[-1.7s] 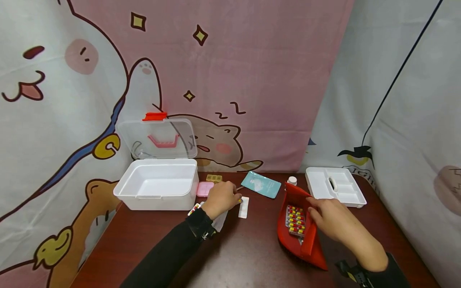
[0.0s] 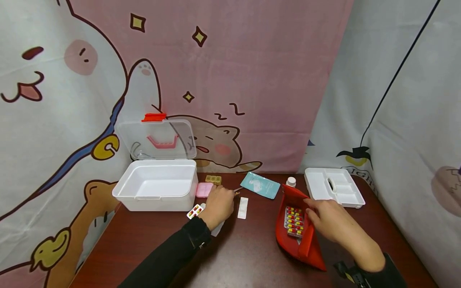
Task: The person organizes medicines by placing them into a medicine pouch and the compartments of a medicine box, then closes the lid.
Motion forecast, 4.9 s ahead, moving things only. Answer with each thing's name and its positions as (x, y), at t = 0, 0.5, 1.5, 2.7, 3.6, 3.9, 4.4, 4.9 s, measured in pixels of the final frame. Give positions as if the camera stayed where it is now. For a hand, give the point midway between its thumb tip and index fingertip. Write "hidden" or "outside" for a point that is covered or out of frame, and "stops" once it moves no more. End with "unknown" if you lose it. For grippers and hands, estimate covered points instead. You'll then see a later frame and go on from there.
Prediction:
silver blister pack of orange pills: (236, 194) (239, 194) (250, 194) (286, 218) (296, 222) (298, 225) (300, 229) (300, 230)
left hand: (233, 201) (236, 199) (252, 196) (290, 212) (300, 215) (303, 218) stops

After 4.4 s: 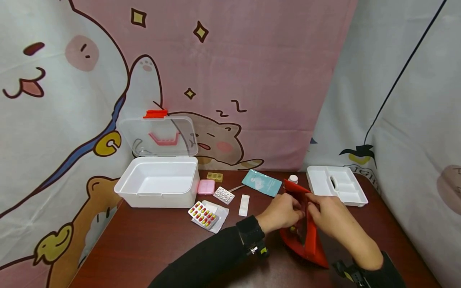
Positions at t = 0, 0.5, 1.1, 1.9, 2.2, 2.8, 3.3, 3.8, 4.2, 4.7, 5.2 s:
left hand: (306, 217) (306, 218) (307, 219) (299, 225) (297, 221) (296, 214) (271, 203) (252, 199) (248, 204) stops

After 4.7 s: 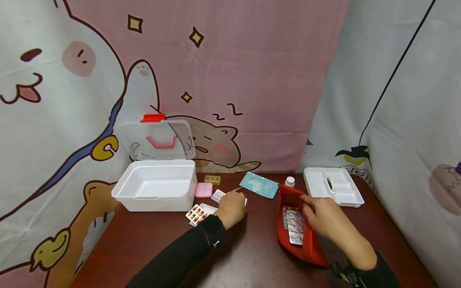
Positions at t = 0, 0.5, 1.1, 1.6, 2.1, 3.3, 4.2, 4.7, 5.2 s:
small white wrapped bandage: (246, 203) (246, 204) (251, 202) (268, 201) (284, 210) (297, 220) (296, 223) stops
left hand: (246, 208) (244, 208) (250, 203) (270, 199) (286, 208) (294, 220) (280, 208) (242, 204) (218, 214)

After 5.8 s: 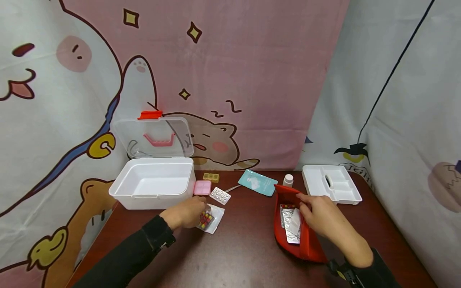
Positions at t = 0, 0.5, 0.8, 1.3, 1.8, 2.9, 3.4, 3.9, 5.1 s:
blister pack of red-yellow capsules: (205, 219) (204, 218) (204, 218) (209, 214) (231, 208) (281, 214) (289, 215) (293, 217) (294, 218)
left hand: (206, 217) (206, 219) (206, 217) (212, 212) (237, 207) (285, 208) (289, 210) stops

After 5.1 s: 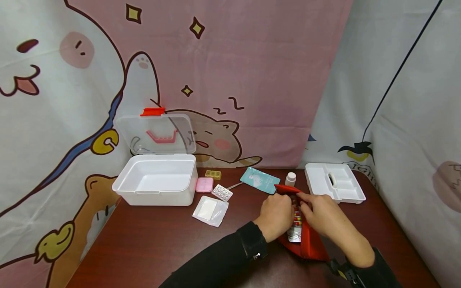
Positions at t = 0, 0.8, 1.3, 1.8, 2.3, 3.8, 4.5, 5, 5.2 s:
square white gauze packet: (210, 211) (210, 211) (210, 211) (213, 214) (214, 213) (251, 194) (272, 204) (282, 215) (288, 215)
left hand: (294, 209) (276, 201) (235, 196) (216, 206) (214, 208) (245, 192) (265, 204) (279, 214) (285, 214)

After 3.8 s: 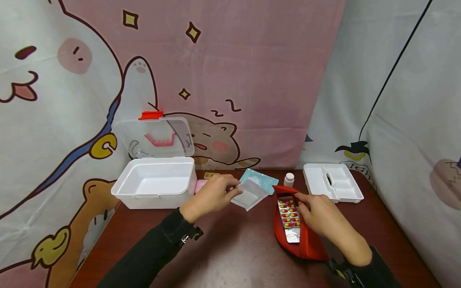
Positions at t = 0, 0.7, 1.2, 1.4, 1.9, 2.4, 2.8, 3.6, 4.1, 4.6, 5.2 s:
square white gauze packet: (249, 194) (269, 205) (280, 215) (286, 215) (291, 217) stops
left hand: (244, 193) (264, 204) (278, 215) (283, 215) (292, 215) (295, 215) (293, 217) (285, 210) (270, 196) (246, 184) (228, 194)

